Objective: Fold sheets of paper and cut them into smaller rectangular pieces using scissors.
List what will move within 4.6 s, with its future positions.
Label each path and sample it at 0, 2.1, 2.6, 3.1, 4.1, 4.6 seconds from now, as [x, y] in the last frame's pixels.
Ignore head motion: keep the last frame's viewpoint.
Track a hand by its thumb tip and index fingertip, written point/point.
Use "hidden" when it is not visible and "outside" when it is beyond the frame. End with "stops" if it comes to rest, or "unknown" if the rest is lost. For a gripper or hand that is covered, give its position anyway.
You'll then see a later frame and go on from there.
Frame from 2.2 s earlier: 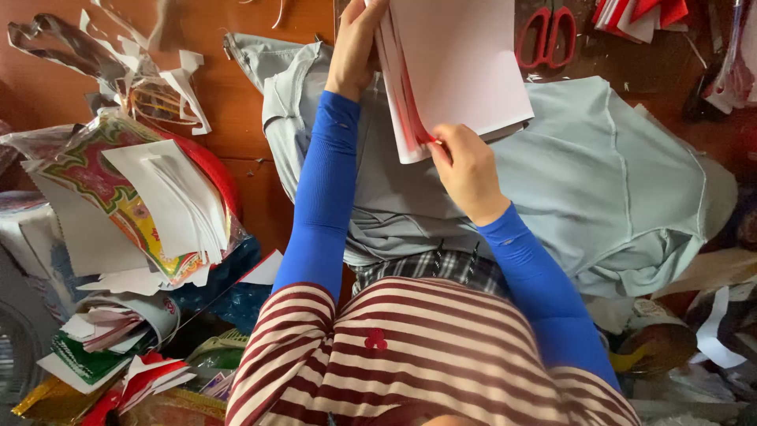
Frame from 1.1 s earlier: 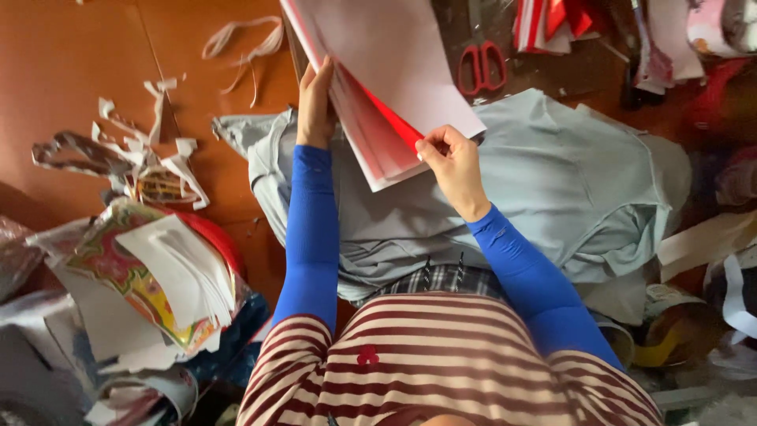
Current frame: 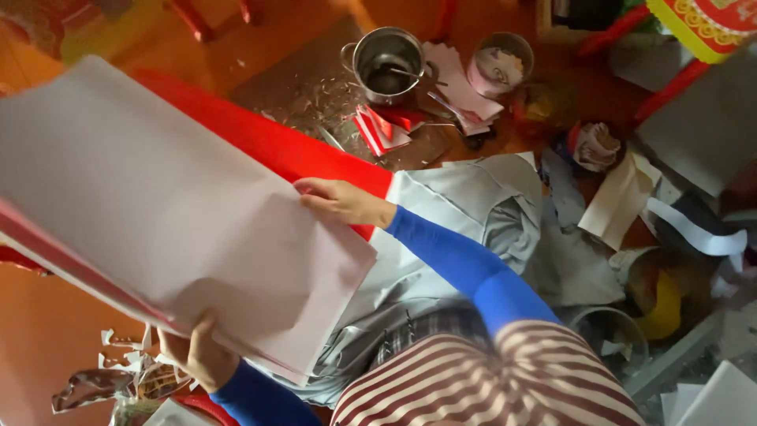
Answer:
stack of white-backed red paper: [177, 213] [738, 152] [706, 128] stops
white-backed red paper sheet: [278, 144] hidden hidden hidden [260, 227] [230, 185]
right hand: [306, 201]/[295, 185] outside [635, 68]/[632, 59] [348, 112]/[341, 105] [332, 126]/[335, 131] [320, 49]/[322, 47]

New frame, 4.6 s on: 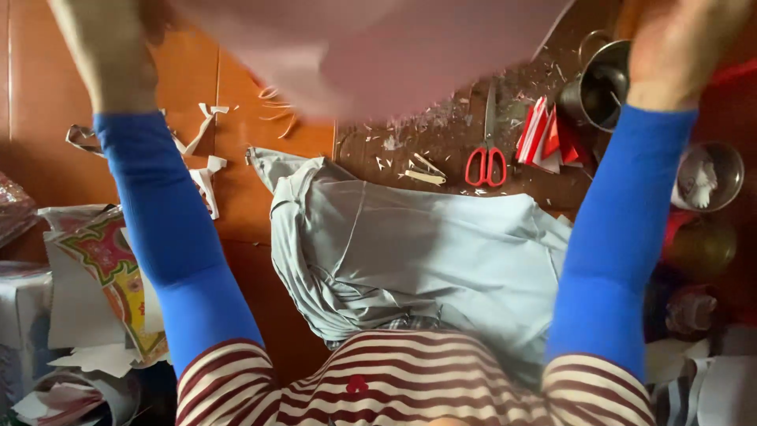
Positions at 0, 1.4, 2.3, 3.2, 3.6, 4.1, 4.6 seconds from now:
white-backed red paper sheet: [378, 47] [408, 72] [409, 70] [411, 78] [410, 99] [410, 110] [416, 84]
red-handled scissors: [487, 157] [487, 157] [487, 157] [487, 157] [522, 177] [599, 182] [599, 182]
left hand: outside/[164, 10] [293, 120]/[294, 129] [438, 138]/[437, 105] [435, 132]/[436, 106] [436, 131]/[438, 108] [437, 133]/[439, 111] [437, 132]/[439, 105]
right hand: [620, 13]/[624, 14] [508, 95]/[508, 93] [513, 108]/[516, 83] [520, 117]/[525, 93] [511, 190]/[526, 171] [451, 191]/[463, 177] [459, 156]/[463, 138]

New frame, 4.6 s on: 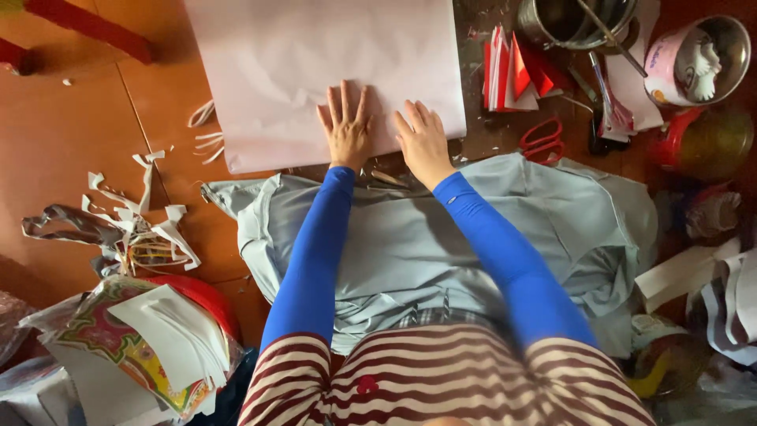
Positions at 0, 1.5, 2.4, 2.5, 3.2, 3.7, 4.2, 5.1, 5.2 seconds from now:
white-backed red paper sheet: [331, 73] [342, 98] [326, 63] [324, 55] [327, 50] [331, 44] [312, 8] [348, 71] [333, 44]
left hand: [373, 114]/[364, 85] [306, 123]/[285, 101] [192, 68]/[181, 65] [190, 62]/[184, 62] [196, 47]/[200, 52] [199, 42]/[206, 53] outside/[133, 7] [218, 114]/[227, 119] [180, 95]/[194, 102]
right hand: [401, 134]/[398, 114] [425, 112]/[422, 82] [456, 21]/[462, 16] [455, 15]/[459, 12] [454, 12]/[455, 10] [453, 5]/[451, 8] outside [482, 66]/[483, 70] [493, 29]/[497, 32]

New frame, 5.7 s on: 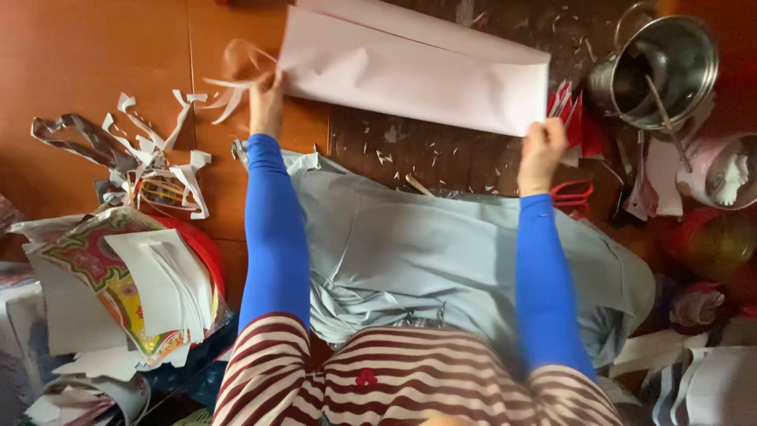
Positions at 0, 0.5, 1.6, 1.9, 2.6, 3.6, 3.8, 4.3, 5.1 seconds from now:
white-backed red paper sheet: [412, 69] [403, 77] [397, 83] [398, 82] [397, 81] [395, 80] [394, 80] [395, 85] [380, 83]
left hand: [284, 74]/[290, 77] [284, 85]/[279, 100] [424, 139]/[435, 100] [427, 135]/[439, 99] [425, 127]/[436, 97] [425, 126]/[438, 97] [424, 126]/[437, 96] [424, 125]/[436, 97] [308, 91]/[295, 60]
right hand: [533, 122]/[538, 133] [514, 118]/[516, 127] [508, 118]/[515, 125] [509, 118]/[516, 125] [514, 117]/[519, 123] [532, 50]/[542, 51] [532, 49]/[543, 49] [524, 54]/[534, 49] [443, 104]/[452, 70]

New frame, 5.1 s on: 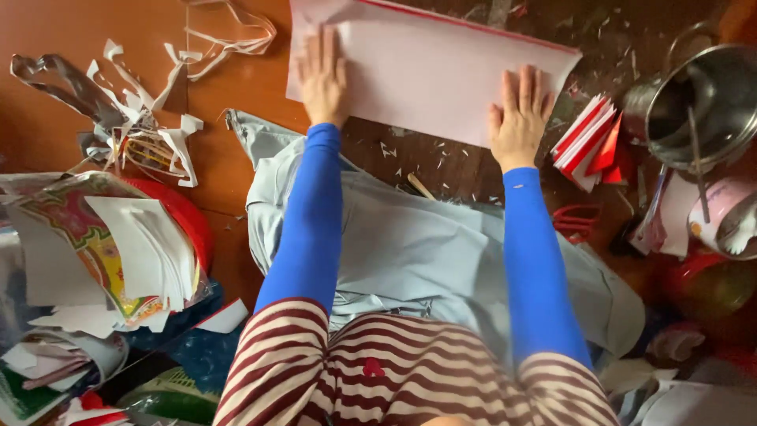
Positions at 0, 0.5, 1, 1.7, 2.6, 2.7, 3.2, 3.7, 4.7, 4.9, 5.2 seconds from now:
white-backed red paper sheet: [426, 69] [431, 68] [438, 72] [421, 83] [431, 106] [432, 106] [425, 103] [420, 104] [423, 103] [420, 105] [413, 104]
left hand: [347, 62]/[340, 26] [386, 95]/[380, 46] [412, 117]/[437, 94] [301, 73]/[300, 68] [307, 67]/[298, 82] [307, 68]/[299, 79] [451, 124]/[460, 79] [457, 112]/[465, 74] [455, 106]/[470, 73] [454, 104]/[467, 72] [449, 117]/[460, 74]
right hand: [487, 103]/[504, 68] [450, 133]/[452, 95] [462, 125]/[456, 99] [533, 134]/[538, 137] [550, 126]/[555, 132] [551, 125]/[557, 132] [548, 118]/[554, 125] [548, 119]/[553, 126] [522, 119]/[541, 100] [460, 117]/[467, 91] [468, 133]/[507, 95]

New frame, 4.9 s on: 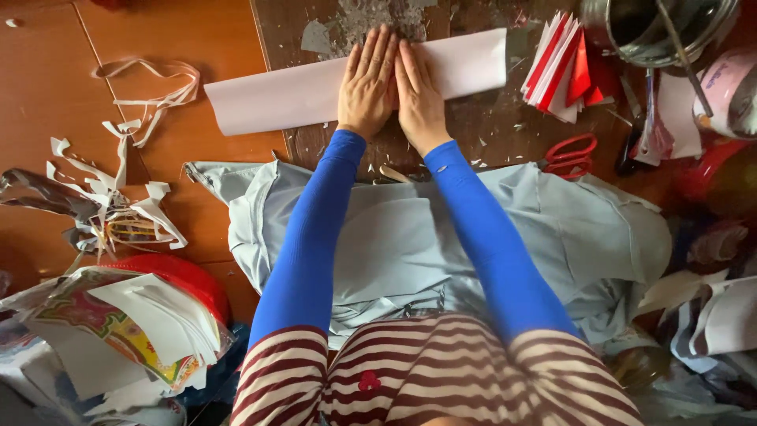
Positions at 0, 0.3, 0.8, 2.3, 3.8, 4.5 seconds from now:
white-backed red paper sheet: [357, 83] [351, 84] [339, 83] [343, 70] [452, 201] [437, 285]
left hand: [391, 68]/[391, 29] [393, 84]/[385, 33] [368, 110]/[356, 51] [242, 45]/[241, 47] [408, 208]/[433, 169] [476, 244]/[492, 215]
right hand: [405, 78]/[400, 48] [420, 91]/[445, 35] [418, 92]/[451, 29] [424, 75]/[457, 16] [579, 221]/[681, 204] [530, 230]/[548, 224]

